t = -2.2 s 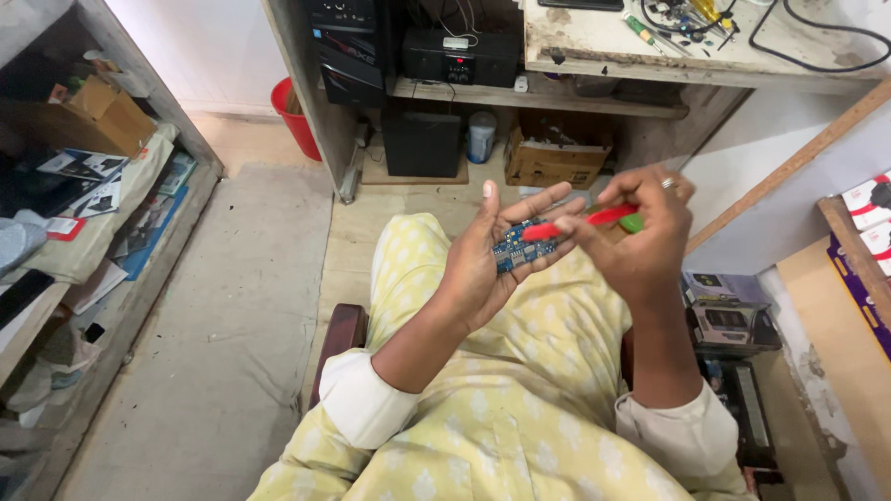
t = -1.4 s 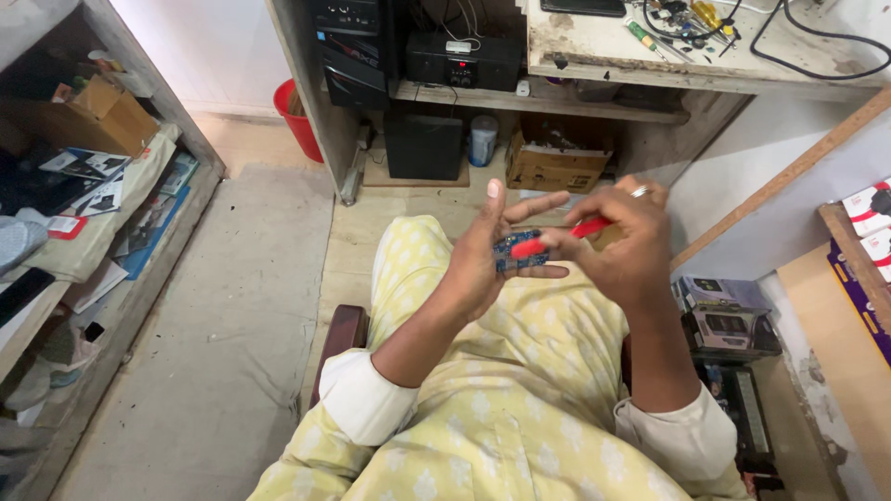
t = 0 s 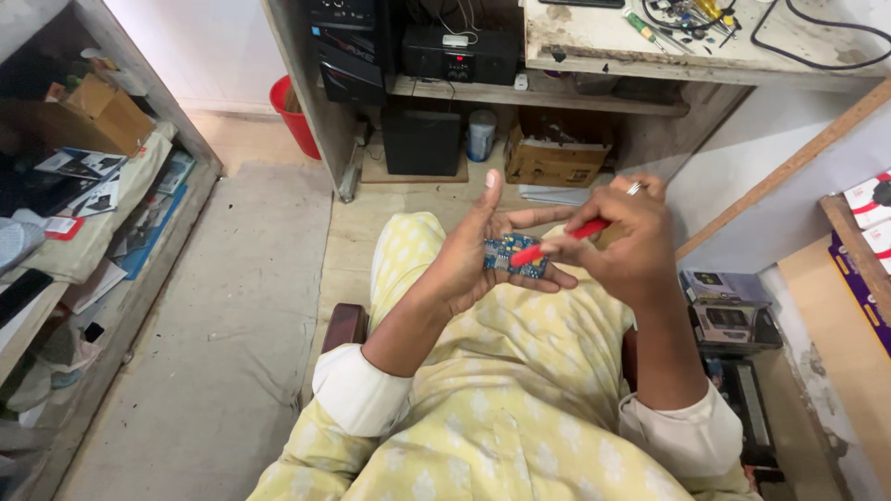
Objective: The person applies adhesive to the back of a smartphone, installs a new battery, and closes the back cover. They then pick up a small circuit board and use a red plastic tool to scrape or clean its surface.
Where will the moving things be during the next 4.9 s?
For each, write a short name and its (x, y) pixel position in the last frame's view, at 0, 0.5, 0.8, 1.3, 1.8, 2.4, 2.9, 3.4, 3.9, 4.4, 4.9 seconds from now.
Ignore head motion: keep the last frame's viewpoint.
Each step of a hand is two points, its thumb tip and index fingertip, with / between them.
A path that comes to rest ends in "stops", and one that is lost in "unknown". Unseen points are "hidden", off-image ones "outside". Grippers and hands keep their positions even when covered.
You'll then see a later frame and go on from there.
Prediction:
red plastic toothbrush: (569, 238) (565, 246) (551, 251) (555, 251) (562, 252) (572, 240) (577, 229) (586, 220) (580, 225) (579, 230) (590, 224)
right hand: (539, 256)/(577, 239) (540, 257)/(578, 238) (532, 262)/(569, 239) (537, 263)/(570, 240) (547, 263)/(579, 237) (552, 250)/(586, 226) (545, 243)/(579, 224) (554, 234)/(586, 218) (557, 239)/(584, 222) (559, 236)/(586, 218) (556, 229)/(585, 217)

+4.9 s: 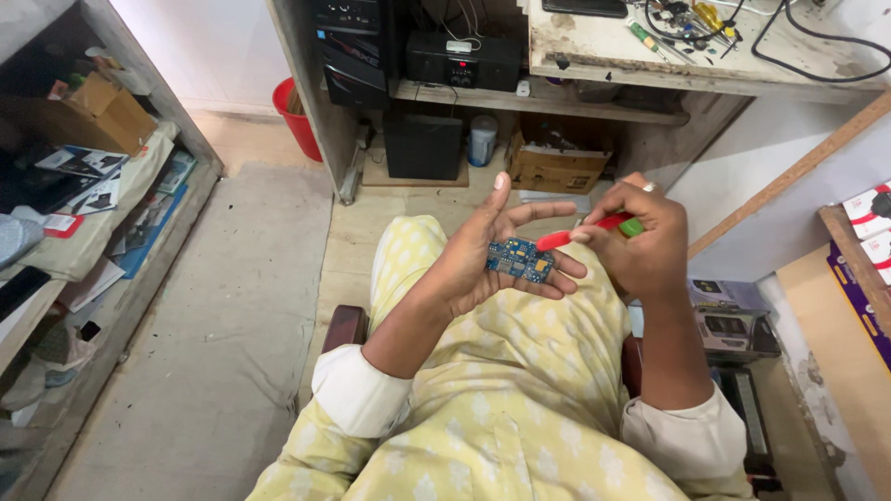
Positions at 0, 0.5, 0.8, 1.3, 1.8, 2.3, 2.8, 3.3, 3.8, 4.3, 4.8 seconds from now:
red plastic toothbrush: (594, 228) (585, 220) (586, 223) (584, 222) (578, 229) (580, 224) (575, 232) (582, 233) (586, 228) stops

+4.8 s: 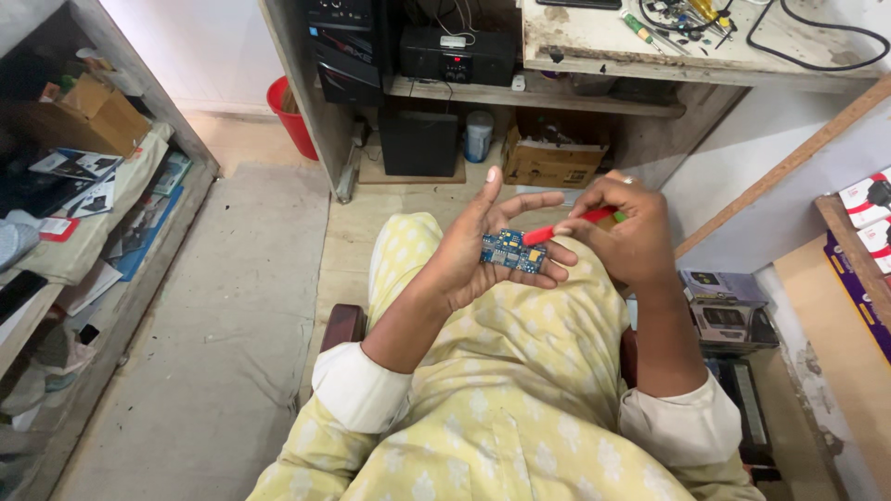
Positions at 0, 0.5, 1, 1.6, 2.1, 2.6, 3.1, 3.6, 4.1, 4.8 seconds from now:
red plastic toothbrush: (585, 220) (584, 222) (593, 214) (592, 214) (584, 225) (592, 215) (583, 220) (600, 194) (587, 220) (591, 222)
right hand: (559, 230)/(584, 217) (557, 228)/(579, 218) (564, 222)/(586, 213) (564, 224)/(589, 213) (559, 237)/(581, 222) (564, 222)/(589, 212) (557, 229)/(581, 218) (603, 181)/(605, 193) (561, 225)/(584, 218) (559, 229)/(584, 219)

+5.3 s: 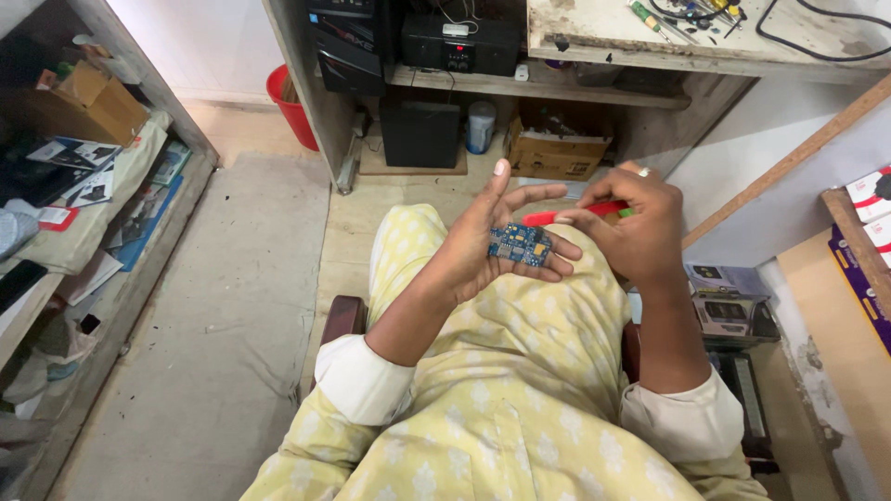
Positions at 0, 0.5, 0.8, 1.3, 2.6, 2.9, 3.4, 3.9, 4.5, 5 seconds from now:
red plastic toothbrush: (586, 212) (579, 226) (583, 216) (581, 225) (580, 220) (584, 211) (579, 221) (578, 229) (581, 221) (584, 225)

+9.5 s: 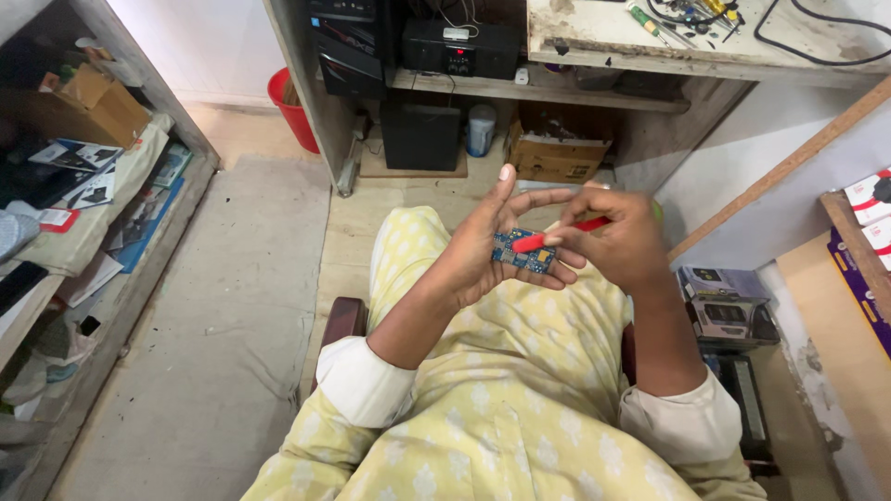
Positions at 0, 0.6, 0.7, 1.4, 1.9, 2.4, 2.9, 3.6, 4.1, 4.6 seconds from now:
small blue circuit board: (523, 252) (522, 251) (522, 249) (520, 246) (521, 247) (520, 250) (520, 245) (526, 245) (555, 212) (571, 203)
red plastic toothbrush: (572, 230) (593, 221) (582, 228) (585, 213) (582, 225) (589, 221) (591, 210) (580, 218) (609, 189) (634, 182)
left hand: (499, 164)/(573, 197) (498, 162)/(570, 194) (498, 163)/(569, 193) (498, 162)/(569, 192) (496, 162)/(568, 195) (495, 163)/(567, 194) (494, 162)/(567, 192) (502, 161)/(572, 193) (471, 146)/(589, 183) (449, 144)/(590, 177)
right hand: (547, 236)/(568, 226) (562, 226)/(583, 218) (559, 228)/(578, 221) (562, 219)/(584, 211) (555, 229)/(577, 220) (558, 226)/(581, 218) (569, 212)/(592, 208) (548, 241)/(547, 214) (584, 202)/(586, 197) (607, 194)/(618, 198)

